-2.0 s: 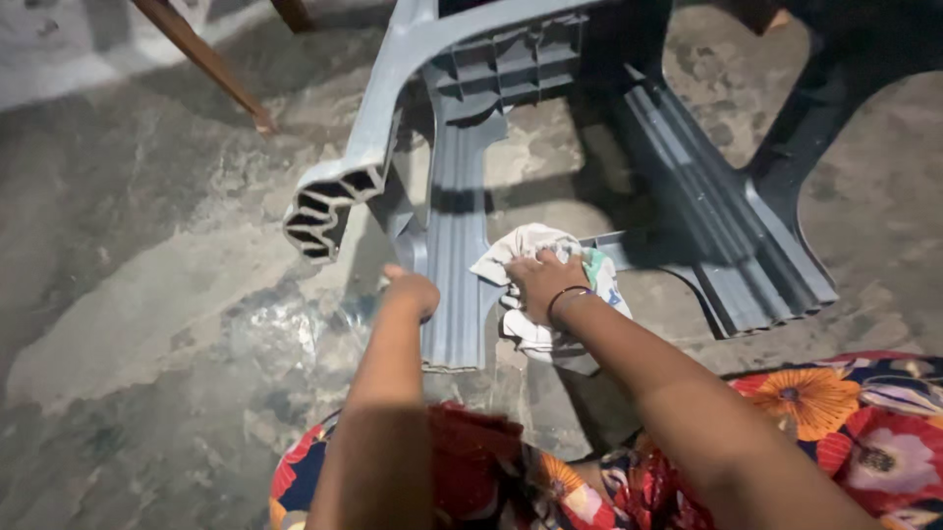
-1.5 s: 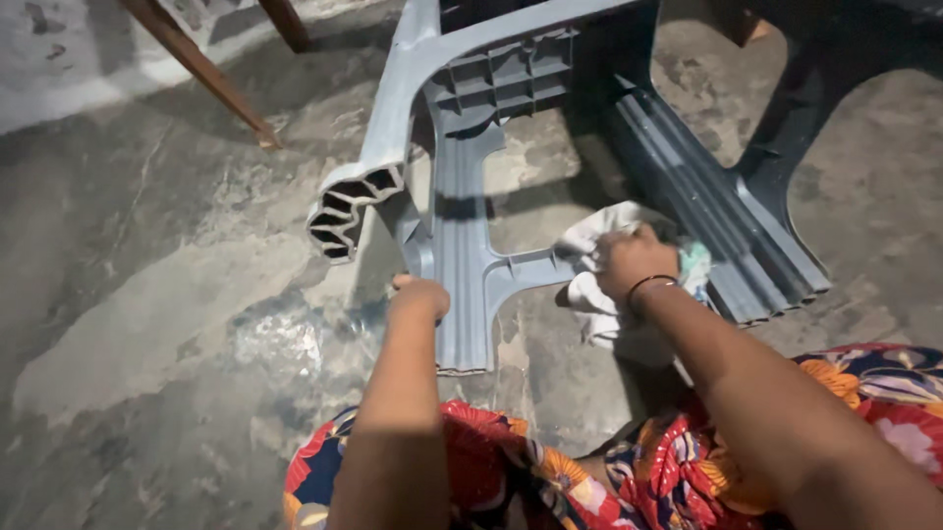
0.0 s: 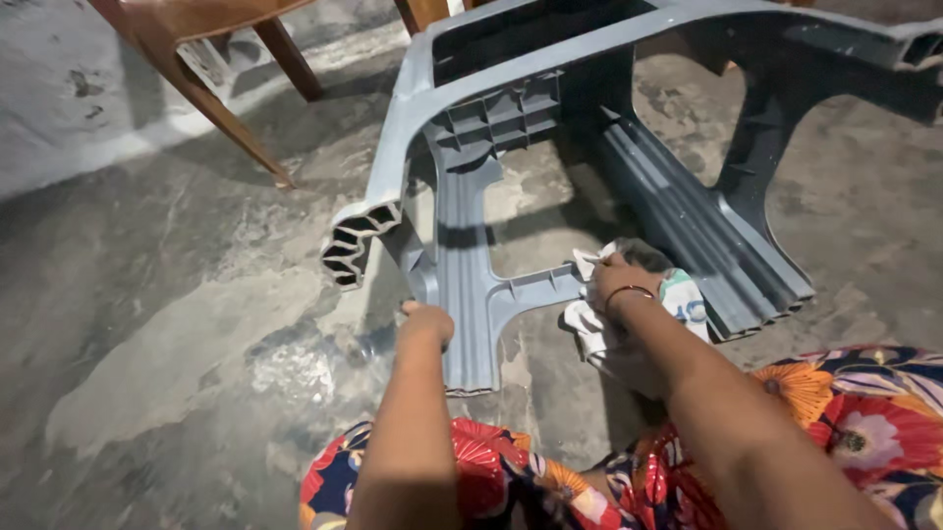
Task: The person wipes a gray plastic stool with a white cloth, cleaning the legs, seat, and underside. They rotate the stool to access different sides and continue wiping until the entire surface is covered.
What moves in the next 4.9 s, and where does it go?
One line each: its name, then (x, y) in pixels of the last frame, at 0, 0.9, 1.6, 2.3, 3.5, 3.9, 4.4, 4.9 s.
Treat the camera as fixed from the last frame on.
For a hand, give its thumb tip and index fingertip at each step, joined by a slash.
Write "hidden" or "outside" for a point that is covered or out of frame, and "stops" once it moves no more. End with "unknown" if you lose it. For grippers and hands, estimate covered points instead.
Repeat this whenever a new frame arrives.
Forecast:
gray plastic stool: (567, 162) (566, 161) (542, 168) (537, 183) (545, 174) (565, 160) (560, 165) (544, 176)
white cloth with green print: (634, 302) (647, 313) (473, 324) (481, 247) (475, 203) (475, 269) (481, 249) (483, 245)
left hand: (437, 336)/(421, 322) (436, 326)/(392, 304) (427, 278)/(417, 296) (440, 341)/(400, 323) (416, 309)/(417, 334) (442, 311)/(403, 305) (432, 326)/(395, 308) (436, 320)/(397, 313)
right hand: (602, 276)/(601, 263) (631, 296)/(633, 280) (471, 380)/(443, 329) (467, 271)/(460, 244) (452, 224)/(451, 213) (465, 314)/(462, 305) (458, 260)/(453, 261) (454, 264)/(454, 260)

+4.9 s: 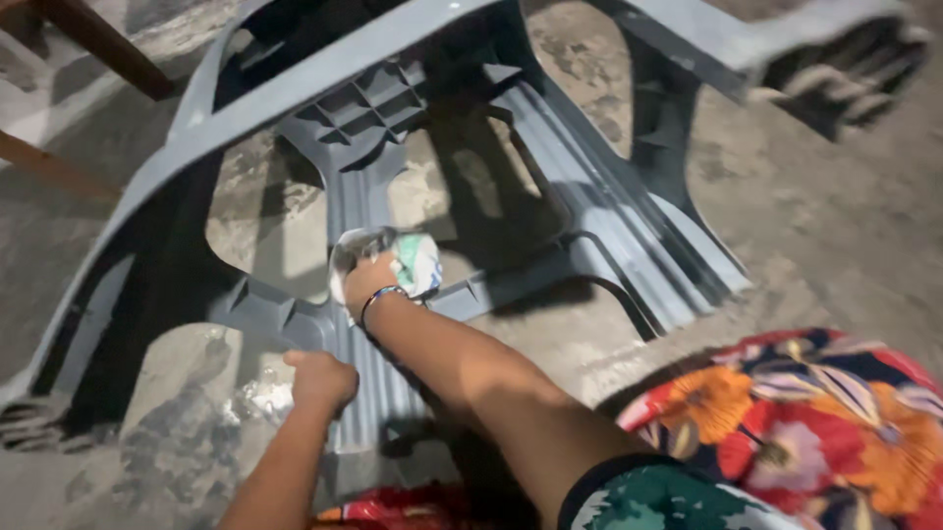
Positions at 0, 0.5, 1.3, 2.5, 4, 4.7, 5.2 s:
gray plastic stool: (442, 177) (453, 165) (448, 194) (453, 168) (407, 212) (519, 197) (538, 145)
white cloth with green print: (386, 265) (405, 357) (367, 202) (482, 261) (464, 309) (473, 305) (490, 288)
left hand: (338, 369)/(292, 367) (345, 340)/(291, 350) (322, 371)/(274, 358) (330, 355)/(298, 347) (54, 417)/(48, 398) (165, 338)/(126, 280) (199, 437)/(142, 446)
right hand: (354, 295)/(356, 287) (368, 389)/(366, 371) (339, 212)/(341, 204) (499, 284)/(487, 260) (470, 352)/(443, 309) (488, 329)/(488, 295) (493, 313)/(497, 273)

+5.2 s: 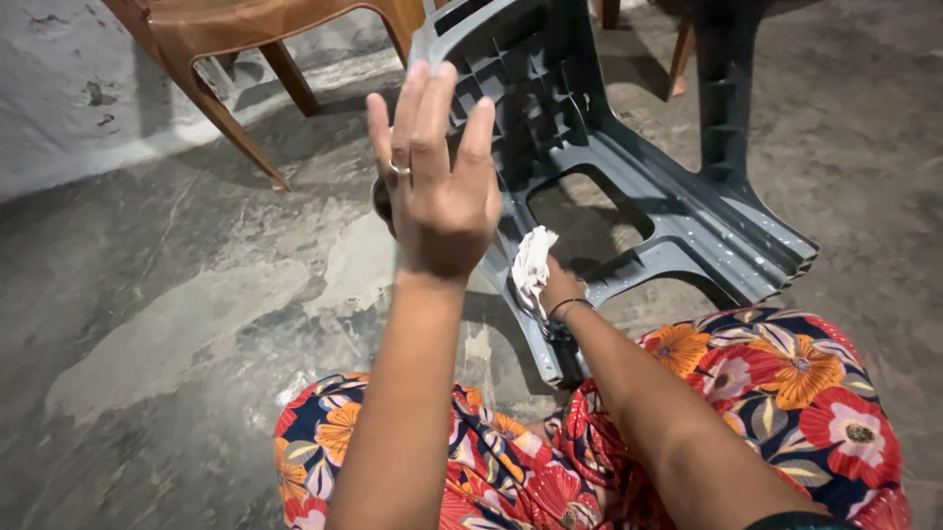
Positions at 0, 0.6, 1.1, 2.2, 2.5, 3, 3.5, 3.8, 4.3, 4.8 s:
gray plastic stool: (589, 162) (602, 150) (592, 152) (552, 184) (546, 185) (540, 194) (542, 182) (566, 197) (559, 210) (582, 211)
white cloth with green print: (535, 268) (538, 261) (528, 265) (535, 323) (514, 262) (530, 340) (515, 261) (518, 299) (527, 363) (518, 289)
left hand: (472, 134)/(484, 102) (483, 245)/(417, 221) (499, 262)/(485, 271) (479, 265)/(478, 252) (475, 271)/(466, 255) (479, 268)/(472, 249) (479, 266)/(476, 253) (483, 264)/(483, 256) (484, 272)/(475, 248) (485, 272)/(471, 244)
right hand: (534, 288)/(542, 258) (541, 279)/(540, 253) (529, 279)/(527, 253) (535, 350)/(527, 322) (521, 276)/(512, 249) (533, 345)/(527, 333) (509, 252)/(518, 252) (519, 314)/(501, 291) (520, 399)/(521, 370) (517, 315)/(517, 303)

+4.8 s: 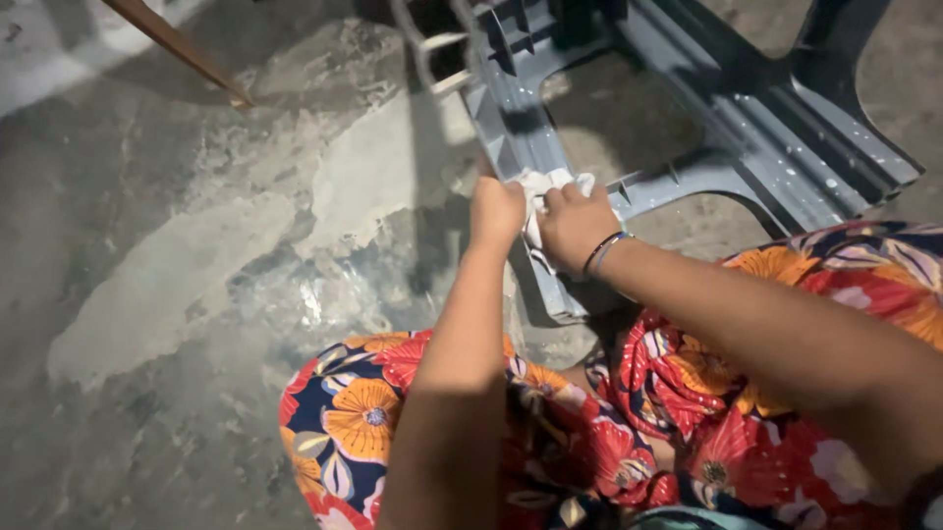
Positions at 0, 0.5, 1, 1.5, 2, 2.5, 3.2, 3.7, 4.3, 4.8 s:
gray plastic stool: (634, 96) (617, 88) (613, 62) (596, 78) (579, 81) (586, 47) (592, 58) (603, 55) (549, 57) (569, 58)
white cloth with green print: (553, 209) (580, 329) (560, 256) (535, 186) (558, 252) (572, 256) (535, 140) (569, 216) (524, 108) (554, 178)
left hand: (508, 186)/(490, 151) (511, 179)/(505, 180) (502, 181)/(493, 158) (500, 187)/(497, 172) (502, 179)/(494, 169) (496, 186)/(500, 172) (499, 190)/(506, 177) (498, 194)/(506, 180) (487, 198)/(504, 184) (492, 203)/(507, 189)
right hand: (552, 241)/(551, 226) (601, 331)/(585, 329) (554, 344)/(530, 270) (539, 194)/(540, 176) (568, 280)/(563, 256) (571, 260)/(566, 241) (524, 152)/(522, 132) (552, 243)/(545, 230) (506, 128)/(506, 124) (537, 203)/(533, 194)

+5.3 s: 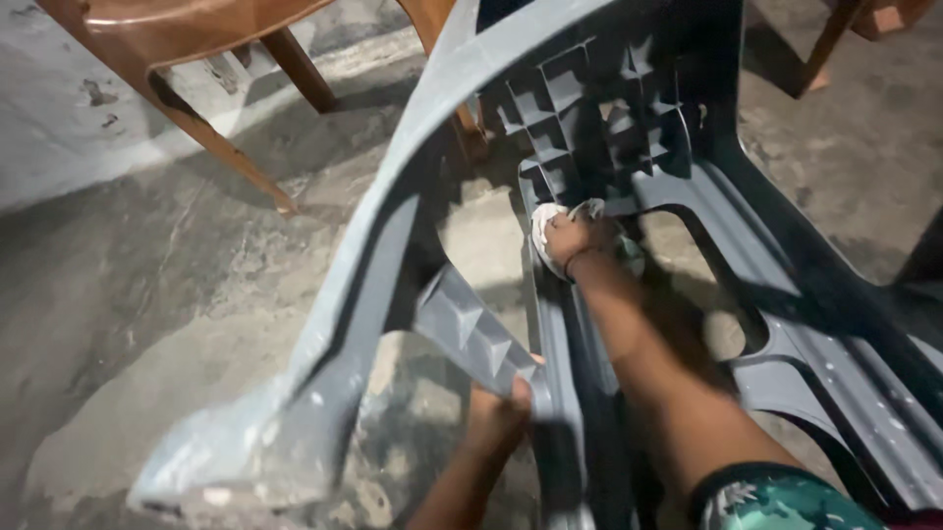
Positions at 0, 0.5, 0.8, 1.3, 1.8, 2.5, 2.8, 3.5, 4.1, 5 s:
gray plastic stool: (589, 228) (617, 223) (635, 220) (587, 212) (612, 205) (639, 230) (596, 236) (614, 225) (674, 230) (651, 222)
white cloth with green print: (578, 236) (581, 302) (613, 378) (584, 243) (583, 281) (630, 381) (587, 271) (624, 337) (573, 437) (621, 510)
left hand: (517, 378)/(535, 362) (523, 374)/(539, 361) (529, 371)/(535, 361) (523, 368)/(536, 352) (522, 364)/(533, 351) (536, 355)/(542, 345) (525, 361)/(538, 349) (530, 343)/(533, 333) (525, 334)/(520, 318) (548, 357)/(539, 337)
right hand: (555, 236)/(552, 231) (574, 307)/(571, 297) (602, 378)/(596, 371) (557, 245)/(561, 237) (580, 298)/(573, 284) (600, 407)/(595, 386) (574, 294)/(572, 270) (588, 365)/(592, 344) (571, 450)/(550, 391) (615, 503)/(619, 467)

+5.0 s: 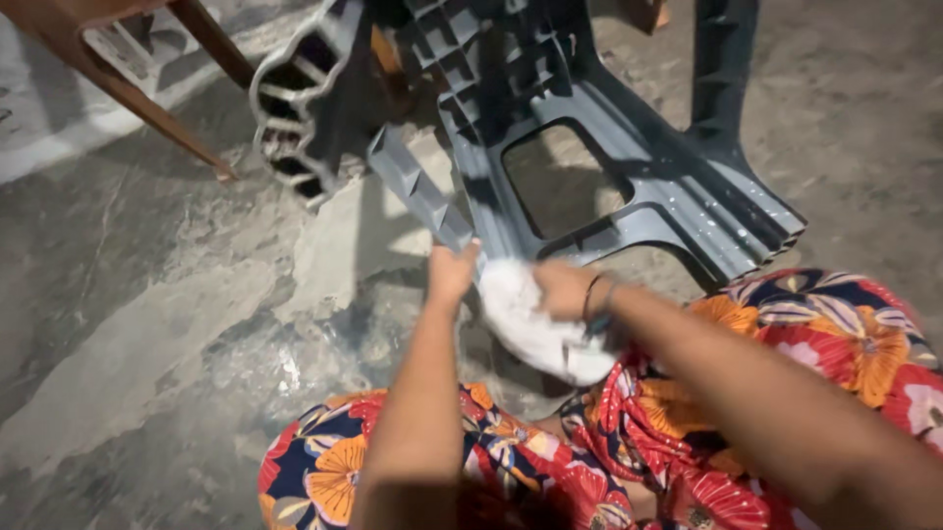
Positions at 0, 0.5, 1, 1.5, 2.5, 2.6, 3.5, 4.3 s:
gray plastic stool: (538, 125) (546, 134) (546, 139) (536, 146) (533, 147) (536, 148) (524, 139) (524, 139)
white cloth with green print: (538, 321) (608, 247) (576, 330) (569, 276) (611, 269) (605, 271) (578, 285) (630, 259)
left hand: (477, 241)/(469, 231) (495, 257)/(470, 238) (461, 249)/(444, 228) (458, 250)/(448, 230) (453, 251)/(445, 232) (454, 252)/(446, 231) (456, 257)/(451, 248) (449, 253)/(444, 236)
right hand: (532, 314)/(534, 295) (550, 257)/(568, 246) (570, 364)/(553, 355) (543, 303)/(537, 283) (572, 275)/(574, 262) (572, 276)/(573, 271) (547, 308)/(548, 289) (594, 247)/(604, 234)

